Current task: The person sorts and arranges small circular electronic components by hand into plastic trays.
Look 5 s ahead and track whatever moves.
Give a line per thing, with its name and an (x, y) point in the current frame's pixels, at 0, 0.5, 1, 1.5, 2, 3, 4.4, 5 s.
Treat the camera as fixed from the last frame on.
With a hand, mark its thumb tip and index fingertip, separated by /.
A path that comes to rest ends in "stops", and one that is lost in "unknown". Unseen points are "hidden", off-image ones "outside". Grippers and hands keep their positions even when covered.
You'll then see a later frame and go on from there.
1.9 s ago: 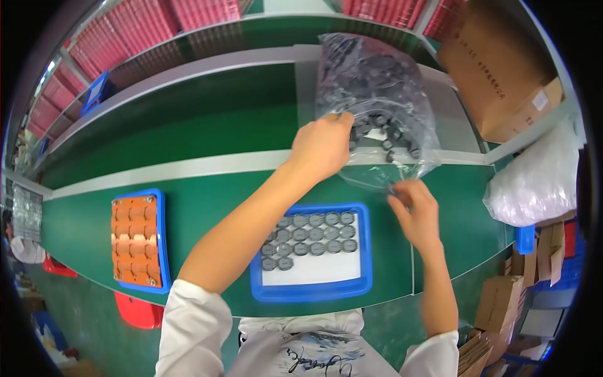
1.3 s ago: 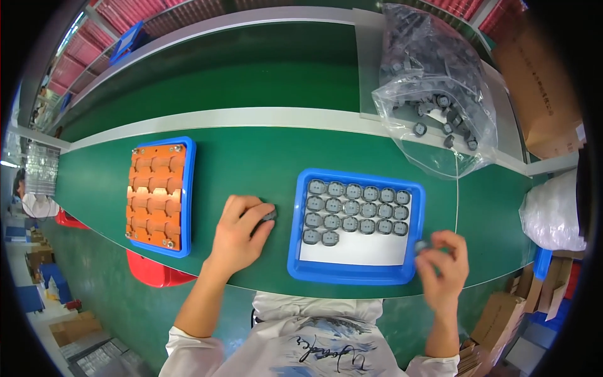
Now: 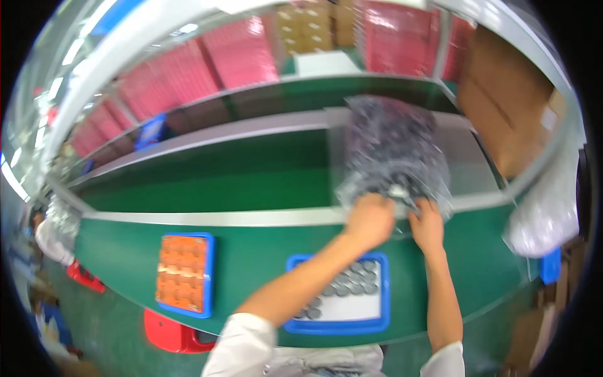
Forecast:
round gray component: hidden hidden (272, 280) (298, 296) (331, 308) stops
round gray component: hidden (418, 219) (421, 288) (394, 301) (346, 307) stops
round gray component: hidden hidden hidden hidden hidden hidden (257, 274) (361, 307)
round gray component: hidden hidden hidden hidden hidden (406, 213) (426, 286) (374, 309)
left hand: (391, 219)/(387, 213) (367, 252)/(372, 237) (273, 293)/(272, 282) (293, 305)/(293, 302) (329, 317)/(333, 311) (387, 210)/(388, 205) (258, 280)/(255, 277) (354, 320)/(354, 315)
right hand: (414, 213)/(419, 204) (414, 224)/(420, 214) (423, 294)/(421, 285) (400, 310)/(400, 305) (356, 319)/(350, 313) (408, 221)/(409, 211) (428, 293)/(430, 289) (382, 321)/(379, 317)

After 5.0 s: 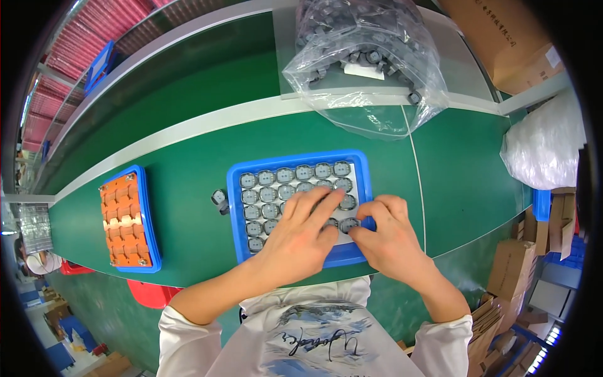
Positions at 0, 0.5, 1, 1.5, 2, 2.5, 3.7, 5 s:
round gray component: (219, 197) (220, 203) (221, 209) (202, 223) (197, 236) hidden (285, 241) (285, 241)
round gray component: hidden hidden hidden (386, 114) (415, 191) (374, 234) (309, 238) (309, 238)
round gray component: (223, 207) (223, 207) (223, 207) (223, 207) (223, 207) (223, 207) hidden (242, 233)
left hand: (324, 242)/(323, 236) (235, 215)/(236, 196) (230, 222)/(224, 215) (220, 231)/(212, 224) (203, 236)/(197, 226) (247, 264)/(245, 248) (235, 233)/(229, 208) (241, 246)/(237, 243)
right hand: (362, 241)/(357, 236) (378, 156)/(377, 138) (347, 64)/(350, 56) (380, 114)/(384, 108) (417, 200)/(417, 193) (385, 239)/(387, 234) (399, 132)/(402, 118) (396, 229)/(398, 223)

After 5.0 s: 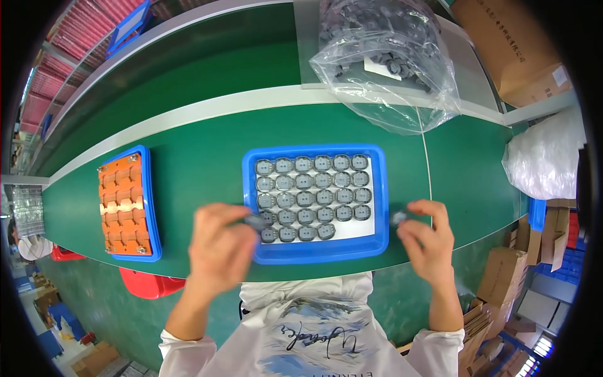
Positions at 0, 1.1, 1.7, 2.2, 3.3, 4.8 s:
blue plastic tray with white liner: (316, 204) (316, 204) (307, 199) (160, 104) (99, 110) (99, 110)
blue plastic tray with white liner: (128, 26) (128, 26) (128, 26) (128, 26) (128, 26) (86, 143)
blue tray with orange fixture plate: hidden hidden hidden (123, 36) (123, 36) (124, 183)
round gray component: (255, 222) (341, 228) (341, 228) (341, 228) (341, 228) hidden
round gray component: (399, 218) (359, 227) (359, 227) (359, 227) (359, 227) hidden
left hand: (252, 237)/(250, 233) (315, 247)/(321, 217) (223, 220)/(221, 180) (112, 100)/(129, 95) (93, 155)/(89, 151) (99, 192)/(87, 174)
right hand: (406, 226)/(409, 220) (379, 232)/(386, 206) (376, 222)/(375, 205) (237, 96)/(242, 91) outside (179, 118)/(177, 115)

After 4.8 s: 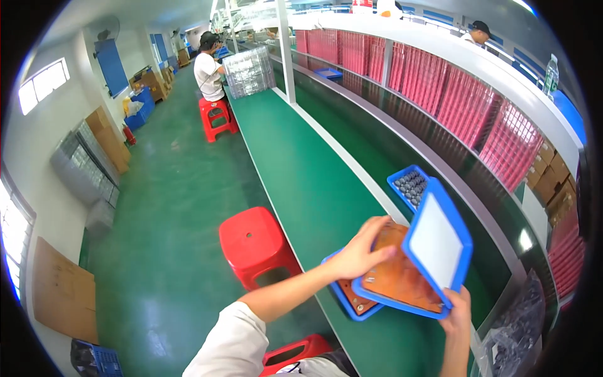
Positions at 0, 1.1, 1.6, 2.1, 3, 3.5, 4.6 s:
blue plastic tray with white liner: (437, 240) (431, 376) stops
blue tray with orange fixture plate: (403, 271) (377, 278) stops
left hand: (387, 246)/(385, 216) (393, 375)/(411, 359) (399, 373)/(418, 359) (405, 374)/(424, 359) outside/(421, 376) (419, 346)/(426, 343) (420, 350)/(441, 343)
right hand: (447, 288)/(443, 280) (480, 364)/(495, 363) (492, 355)/(504, 350) (499, 350)/(508, 343) outside/(427, 373) (418, 370)/(426, 359) (426, 364)/(429, 360)

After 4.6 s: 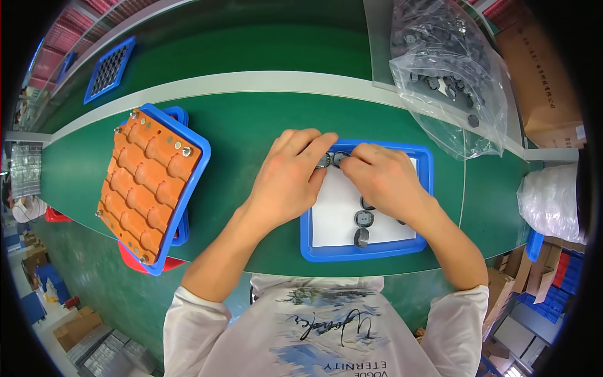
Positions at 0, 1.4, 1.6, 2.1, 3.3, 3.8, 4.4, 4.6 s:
round gray component: (364, 219) (346, 158) (342, 157) (349, 156) hidden hidden (360, 163) (360, 163)
round gray component: (362, 238) (376, 161) (376, 161) (380, 162) hidden (380, 162) stops
round gray component: (367, 203) (367, 203) (367, 203) (385, 188) (395, 162) stops
round gray component: hidden hidden hidden hidden (393, 192) (414, 169) (406, 162) (408, 163)
left hand: (319, 172)/(334, 140) (347, 170)/(358, 160) (345, 169)/(359, 160) (352, 171)/(365, 161) (385, 180)/(394, 171) (368, 176)/(379, 164) (301, 190)/(294, 156) (301, 188)/(297, 154)
right hand: (352, 175)/(349, 169) (379, 172)/(381, 172) (377, 174)/(381, 171) (372, 189)/(389, 180) (390, 199)/(396, 190) (412, 182)/(416, 178) (414, 175)/(414, 173) (413, 180)/(415, 172)

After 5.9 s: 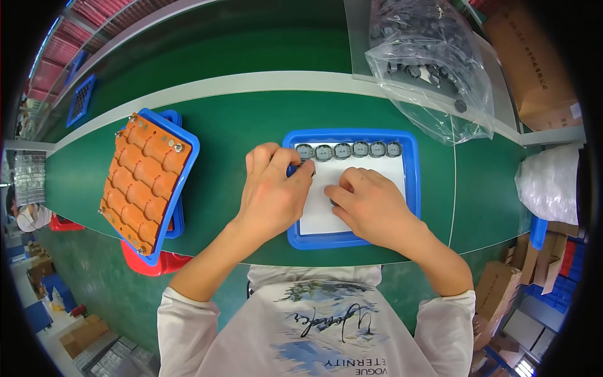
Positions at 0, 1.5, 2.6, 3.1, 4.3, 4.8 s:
round gray component: (334, 201) (328, 165) (321, 166) (321, 166) hidden hidden
round gray component: hidden hidden hidden (258, 154) (347, 177) (341, 166)
round gray component: hidden hidden (420, 107) (435, 179) (375, 179) (357, 166)
left hand: (303, 182)/(313, 168) (304, 181)/(311, 171) (402, 64)/(398, 52) (255, 156)/(252, 143) (336, 192)/(342, 187) (336, 181)/(342, 173)
right hand: (341, 211)/(331, 192) (333, 179)/(334, 171) (424, 115)/(423, 107) (436, 178)/(442, 176) (382, 193)/(383, 186) (371, 172)/(367, 165)

